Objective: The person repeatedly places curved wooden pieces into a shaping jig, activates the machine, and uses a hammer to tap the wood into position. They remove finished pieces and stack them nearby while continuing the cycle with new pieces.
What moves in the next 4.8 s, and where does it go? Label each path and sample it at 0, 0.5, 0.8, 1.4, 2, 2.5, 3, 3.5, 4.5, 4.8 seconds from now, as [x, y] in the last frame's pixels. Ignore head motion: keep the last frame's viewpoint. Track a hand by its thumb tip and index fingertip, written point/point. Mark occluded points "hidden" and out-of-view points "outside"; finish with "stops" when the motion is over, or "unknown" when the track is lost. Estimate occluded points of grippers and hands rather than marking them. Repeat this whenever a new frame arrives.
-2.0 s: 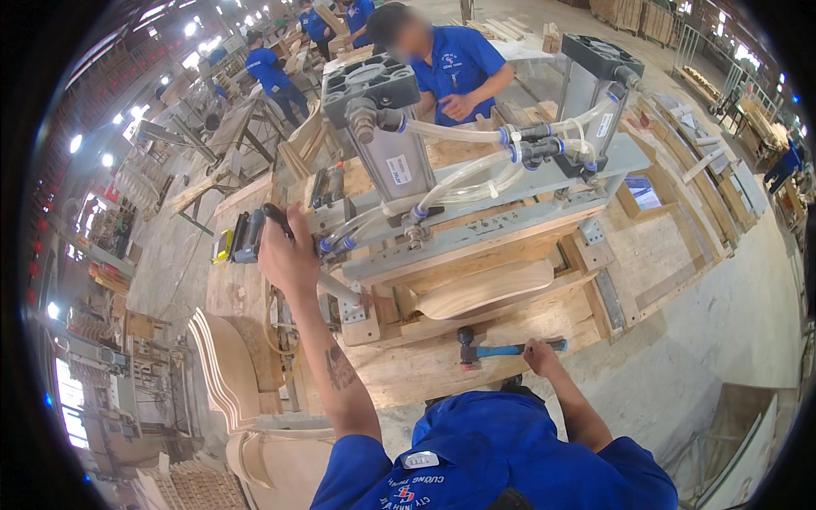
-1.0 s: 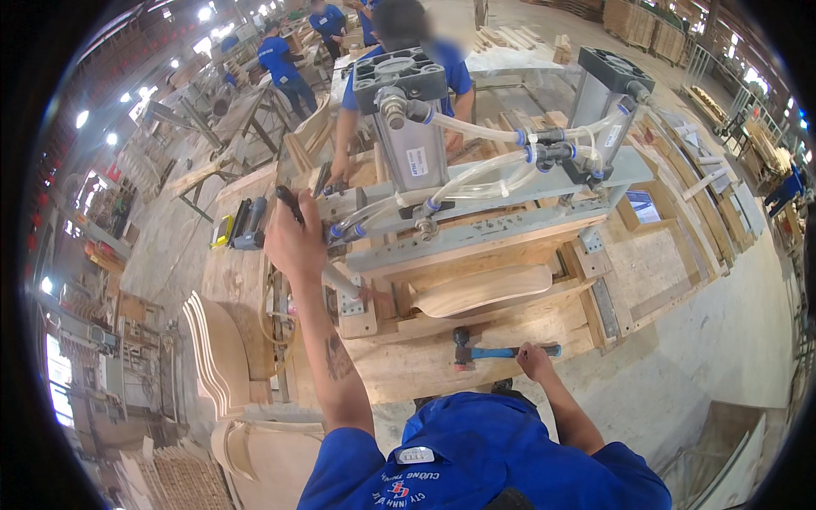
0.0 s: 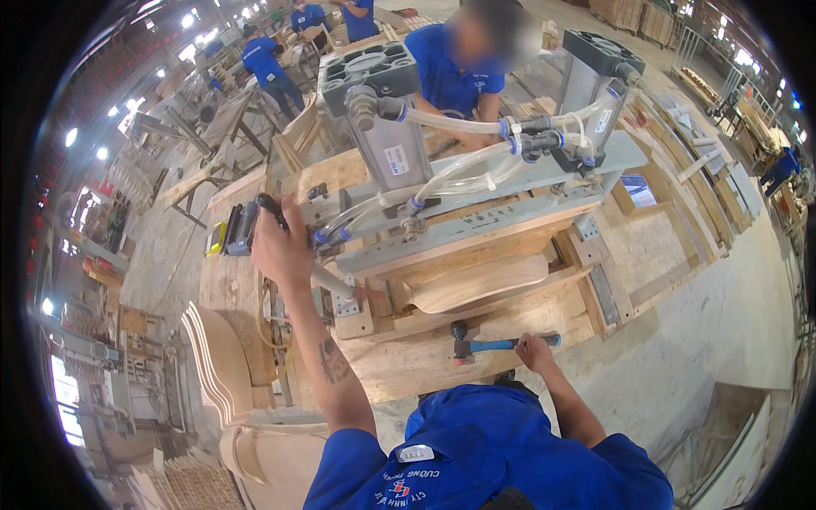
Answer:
curved plywood panel: [201, 366] [201, 366] [201, 366] [201, 366] [201, 366] [201, 366] [205, 368] [188, 365] [224, 410] [306, 400]
left hand: [284, 203]/[287, 202] [289, 200]/[284, 203] [293, 200]/[282, 196] [299, 196]/[274, 170] [304, 200]/[274, 174] [259, 338]/[246, 332] [204, 376]/[205, 373] [191, 375]/[186, 372] [204, 464]/[196, 452] [275, 453]/[273, 436]
right hand: [515, 347]/[521, 344] [515, 345]/[520, 342] [517, 346]/[522, 343] [517, 346]/[522, 343] [517, 345]/[523, 341] [515, 333]/[527, 338] [519, 326]/[532, 328] [516, 330]/[524, 331] stops

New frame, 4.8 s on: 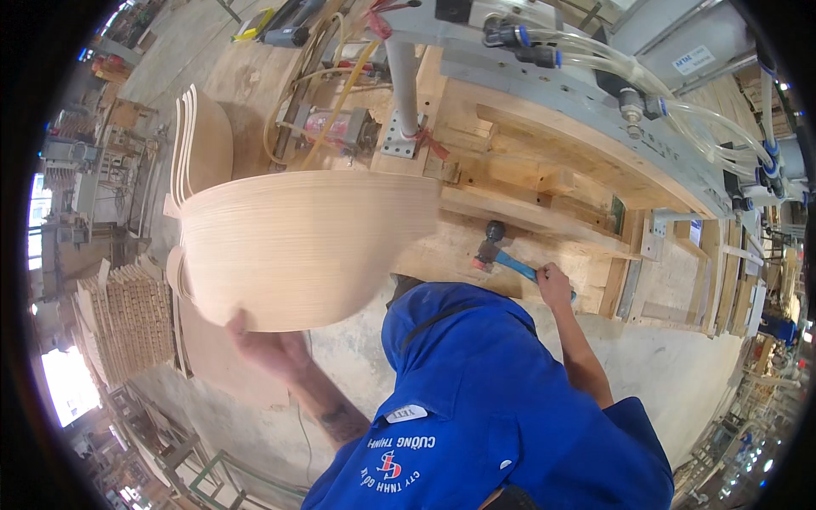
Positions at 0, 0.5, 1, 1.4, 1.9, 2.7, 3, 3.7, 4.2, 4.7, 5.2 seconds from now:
curved plywood panel: [300, 246] [448, 271] [496, 254] [493, 250] [486, 244] [505, 253] [508, 252] [484, 244] stops
left hand: [233, 312]/[236, 282] [384, 276]/[400, 259] [459, 246]/[464, 242] [465, 241]/[472, 237] [465, 239]/[476, 237] [460, 237]/[470, 235] [461, 237]/[472, 237] [479, 244]/[490, 250] [477, 247]/[491, 259] stops
right hand: [539, 268]/[543, 269] [544, 266]/[546, 269] [540, 273]/[546, 266] [546, 270]/[546, 262] [538, 277]/[547, 263] [554, 270]/[554, 266] [552, 271]/[548, 267] [555, 264]/[553, 264] [555, 266]/[553, 267] [562, 269]/[557, 264] [563, 268]/[558, 265]

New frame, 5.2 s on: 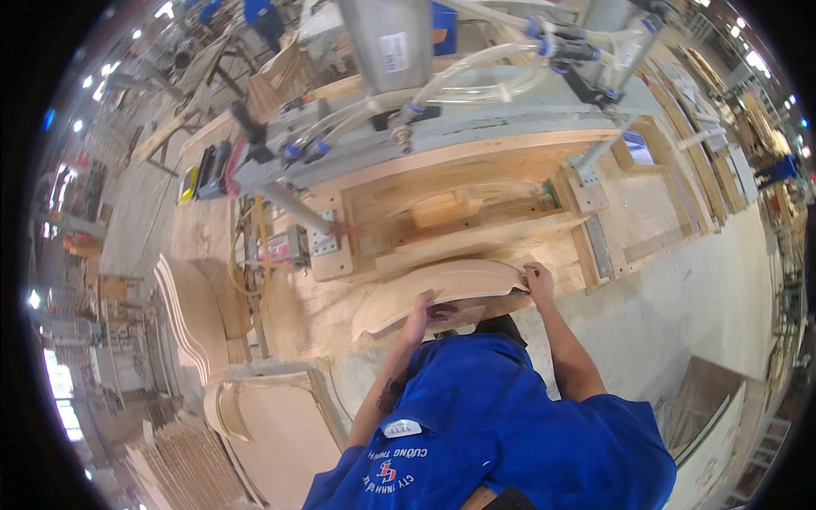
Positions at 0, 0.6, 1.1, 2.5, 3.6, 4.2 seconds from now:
left hand: [431, 290]/[452, 294] [431, 288]/[453, 292] [429, 288]/[450, 290] [430, 286]/[450, 291] [429, 292]/[451, 295] [417, 294]/[436, 291]

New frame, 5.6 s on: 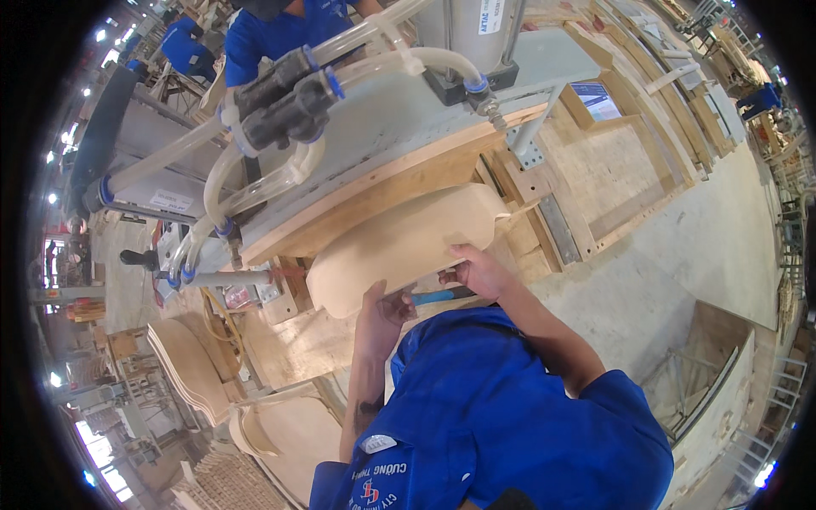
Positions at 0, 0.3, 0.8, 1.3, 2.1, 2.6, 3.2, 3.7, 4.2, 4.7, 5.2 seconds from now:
curved plywood panel: [408, 242] [399, 227] [405, 217] [400, 228] [388, 238] [377, 240] [379, 240] [378, 238] [380, 239] [389, 237] [389, 236]
left hand: [387, 287]/[399, 277] [381, 263]/[375, 245] [356, 243]/[368, 235] [366, 250]/[380, 244] [383, 249]/[398, 246] [373, 259]/[396, 258] [376, 261]/[399, 256] [376, 263]/[401, 260] [376, 260]/[400, 257] [265, 281]/[278, 278] [129, 219]/[139, 215]
right hand: [454, 243]/[438, 242] [439, 219]/[432, 225] [431, 215]/[425, 221] [435, 221]/[427, 225] [431, 229]/[431, 234] [433, 226]/[432, 230] [436, 228]/[434, 231] [439, 234]/[439, 238] stops

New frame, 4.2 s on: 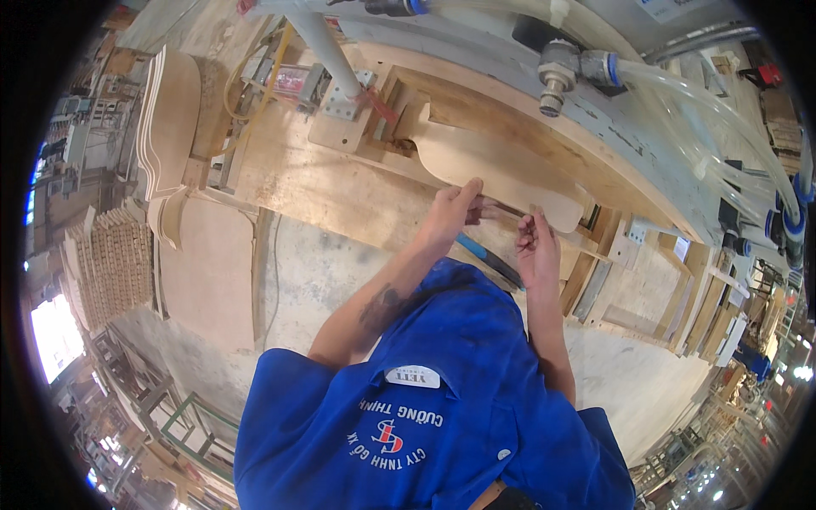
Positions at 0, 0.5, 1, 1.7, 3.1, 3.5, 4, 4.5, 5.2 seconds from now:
blue-handled mallet: [474, 249] [474, 249] [474, 249] [474, 249] [635, 276] [608, 264] [551, 284] [636, 402] [588, 282]
left hand: [478, 180]/[493, 197] [414, 111]/[418, 119] unknown
right hand: [542, 211]/[535, 214] [537, 209]/[531, 210] [538, 213]/[533, 216] [520, 217]/[513, 215] [607, 278]/[611, 276] [578, 279]/[580, 283] [536, 307]/[540, 312] [608, 342]/[610, 345] [554, 290]/[560, 288]

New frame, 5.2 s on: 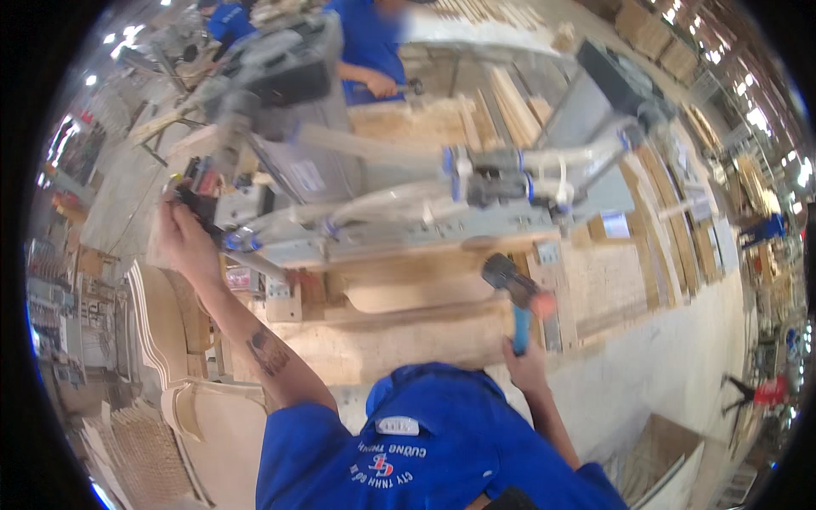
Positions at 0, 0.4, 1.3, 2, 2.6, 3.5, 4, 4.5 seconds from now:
blue-handled mallet: [522, 321] [443, 312] [514, 347] [470, 343] [430, 344] stops
left hand: [177, 206]/[184, 185] [182, 201]/[189, 181] [176, 206]/[190, 195] [184, 167]/[190, 161] [189, 167]/[188, 159] [192, 165]/[187, 160] [187, 166]/[189, 161] [189, 168]/[190, 150]
right hand: [501, 345]/[510, 339] [462, 337]/[475, 331] [500, 354]/[503, 357] [487, 365]/[498, 350] [451, 353]/[454, 338] [452, 338]/[461, 343] [458, 329]/[460, 340] [457, 330]/[457, 337]

